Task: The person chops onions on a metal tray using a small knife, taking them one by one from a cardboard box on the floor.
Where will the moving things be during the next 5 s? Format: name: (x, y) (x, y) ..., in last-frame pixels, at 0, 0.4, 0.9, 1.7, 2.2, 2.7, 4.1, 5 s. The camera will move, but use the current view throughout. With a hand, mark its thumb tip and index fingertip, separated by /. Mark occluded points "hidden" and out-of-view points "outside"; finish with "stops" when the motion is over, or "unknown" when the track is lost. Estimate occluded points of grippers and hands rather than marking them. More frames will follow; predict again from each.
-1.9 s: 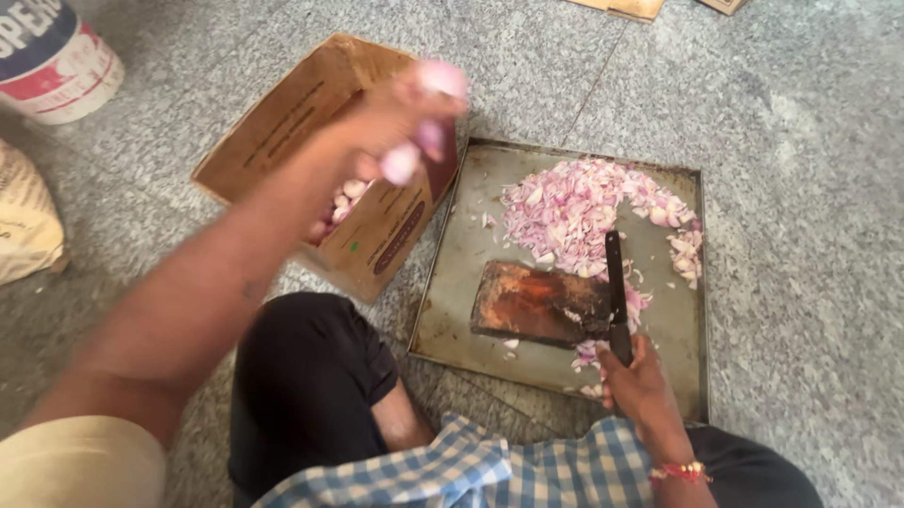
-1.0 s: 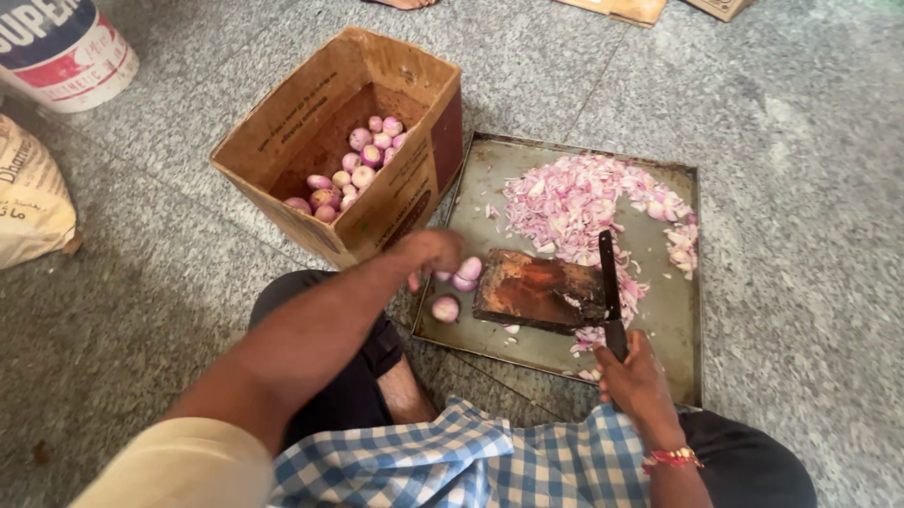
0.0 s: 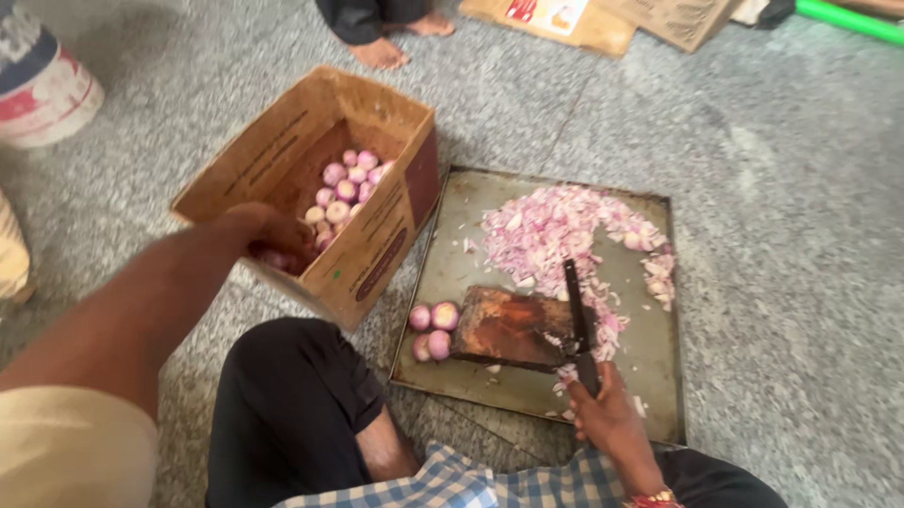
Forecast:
black-handled knife: (579, 326) (584, 330) (568, 328) (532, 331) (533, 314) (528, 318) (522, 309) (534, 311)
peeled pink onion: hidden (290, 250) (479, 294) (522, 319) (522, 314) (519, 315) (524, 302) (528, 305)
left hand: (317, 265)/(303, 266) (306, 256)/(308, 255) (486, 304)/(493, 281) (518, 311)/(516, 312) (517, 296)/(517, 301) (513, 298)/(516, 296) (511, 299)/(513, 292) (520, 306)/(523, 295)
right hand: (568, 381)/(582, 374) (573, 387)/(586, 380) (558, 381)/(572, 364) (542, 387)/(556, 363) (545, 360)/(552, 350) (536, 365)/(548, 343) (520, 354)/(540, 326) (540, 367)/(554, 346)

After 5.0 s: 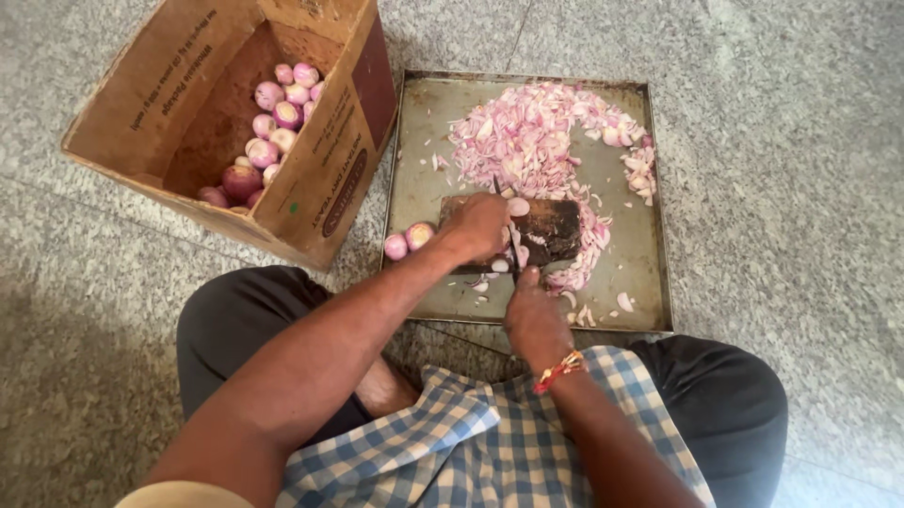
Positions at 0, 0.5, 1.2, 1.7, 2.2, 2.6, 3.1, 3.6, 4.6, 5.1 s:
black-handled knife: (511, 240) (511, 240) (512, 234) (508, 238) (508, 228) (508, 237) (502, 238) (502, 233) (502, 229) (544, 239)
left hand: (496, 236)/(498, 224) (511, 226)/(513, 227) (500, 218)/(508, 220) (496, 232)/(500, 229) (507, 223)/(517, 225) (502, 227)/(507, 230) (498, 221)/(503, 224) (496, 226)/(502, 219) (489, 231)/(493, 212) (462, 298)/(489, 216)
right hand: (523, 297)/(535, 274) (524, 298)/(539, 268) (518, 282)/(534, 258) (519, 295)/(533, 272) (516, 288)/(532, 262) (512, 291)/(531, 266) (515, 284)/(529, 262) (513, 285)/(528, 257) (511, 284)/(519, 266) (552, 312)/(567, 288)

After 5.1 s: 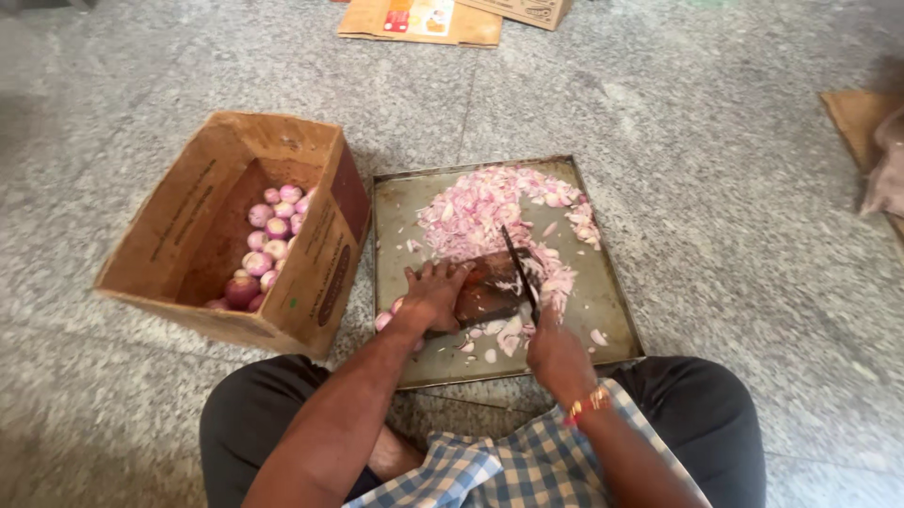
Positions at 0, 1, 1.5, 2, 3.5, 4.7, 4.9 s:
black-handled knife: (521, 274) (505, 308) (499, 299) (489, 288) (487, 284) (498, 283) (487, 269)
peeled pink onion: hidden (489, 311) (489, 294) (493, 282) (484, 272) stops
left hand: (457, 336)/(471, 260) (499, 323)/(493, 299) (485, 297)/(485, 295) (484, 292)/(487, 291) (477, 279)/(480, 276) (480, 275)/(477, 272) (482, 268)/(482, 271)
right hand: (538, 337)/(548, 314) (493, 333)/(501, 312) (529, 352)/(531, 330) (507, 322)/(515, 312) (500, 326)/(510, 301) (516, 319)/(521, 304) (504, 308)/(511, 295)

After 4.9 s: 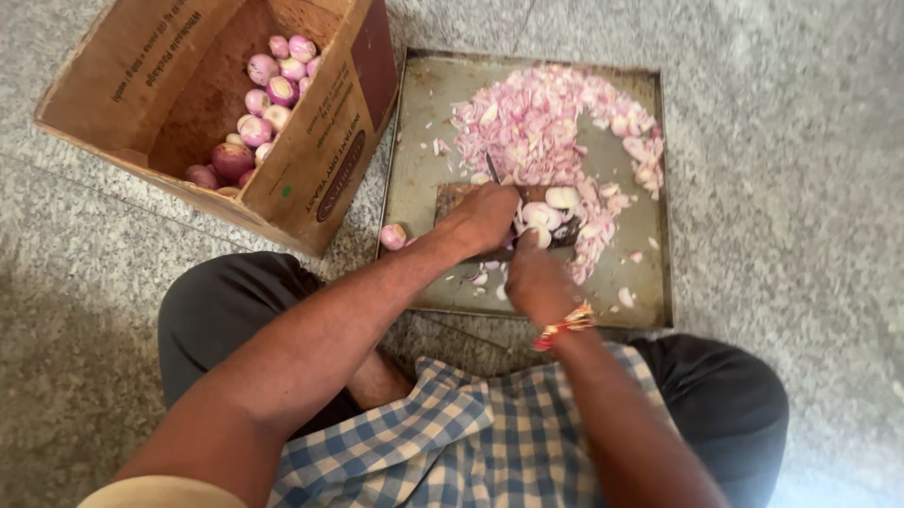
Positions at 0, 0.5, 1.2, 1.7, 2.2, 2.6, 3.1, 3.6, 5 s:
black-handled knife: (510, 219) (508, 212) (515, 211) (517, 207) (515, 216) (515, 211) (507, 235) (546, 249) (521, 261)
peeled pink onion: (513, 222) (517, 217) (513, 221) (524, 211) (521, 207) (528, 209) hidden hidden hidden
left hand: (507, 218)/(504, 220) (511, 208)/(512, 208) (510, 207)/(515, 204) (514, 205)/(517, 200) (513, 197)/(515, 199) (511, 205)/(514, 202) (490, 194)/(492, 188) (477, 282)/(508, 196) (497, 237)/(498, 237)
right hand: (522, 269)/(531, 254) (517, 269)/(534, 241) (528, 269)/(543, 243) (531, 261)/(543, 240) (519, 266)/(538, 237) (523, 262)/(537, 240) (527, 278)/(536, 263) (560, 314)/(573, 287) (541, 310)/(545, 289)

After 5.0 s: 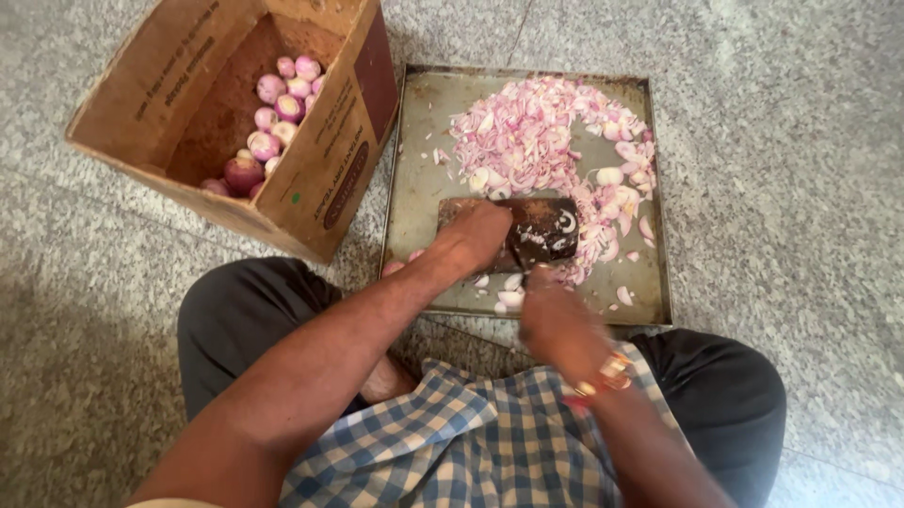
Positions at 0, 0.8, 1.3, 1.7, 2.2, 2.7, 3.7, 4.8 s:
black-handled knife: (516, 258) (509, 241) (507, 237) (502, 249) hidden hidden (508, 254) (558, 234)
peeled pink onion: (501, 240) (515, 227) (507, 237) (518, 259) hidden hidden (519, 246) hidden
left hand: (491, 236)/(493, 237) (494, 240)/(505, 237) (500, 228)/(500, 236) (498, 249)/(499, 247) (474, 183)/(476, 183) (470, 176)/(473, 177) (510, 238)/(510, 240) (434, 289)/(426, 274)
right hand: (536, 304)/(540, 285) (517, 289)/(528, 263) (523, 288)/(533, 266) (518, 279)/(524, 265) (482, 188)/(485, 175) unknown

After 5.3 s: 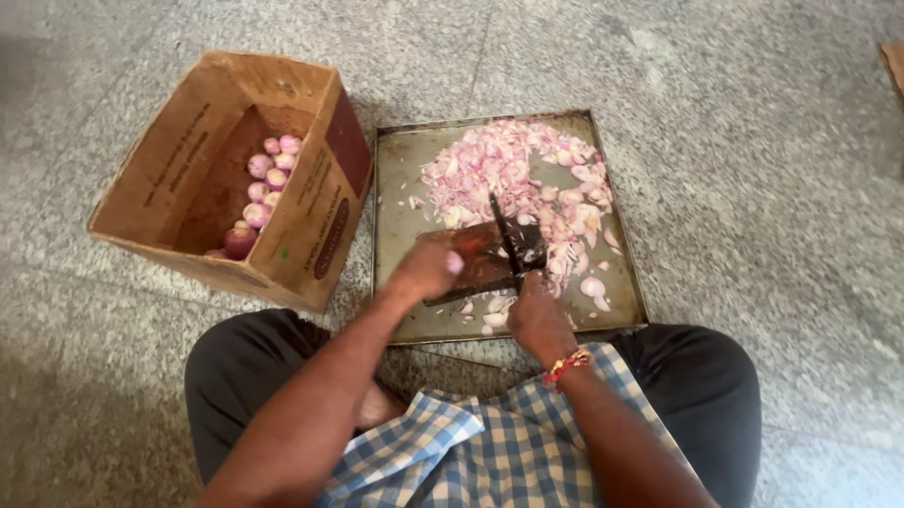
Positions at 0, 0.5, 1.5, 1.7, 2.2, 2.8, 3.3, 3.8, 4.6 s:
black-handled knife: (507, 246) (489, 258) (482, 245) (478, 242) (502, 250) (492, 247) (489, 234) (481, 227) (483, 224)
small peeled pink onion: (452, 262) (471, 244) (483, 242) (483, 240) (489, 238) (490, 235) (488, 226) stops
left hand: (450, 276)/(445, 257) (468, 238)/(469, 240) (469, 236)/(473, 241) (471, 239)/(471, 238) (481, 228)/(479, 233) (480, 234)/(481, 230) (484, 224)/(483, 225) (481, 222)/(480, 226) (472, 219)/(475, 220)
right hand: (516, 305)/(530, 285) (512, 304)/(515, 281) (494, 290)/(504, 264) (494, 286)/(502, 269) (513, 280)/(517, 266) (504, 279)/(510, 255) (502, 280)/(511, 254) (494, 272)/(504, 251) (494, 270)/(506, 249)

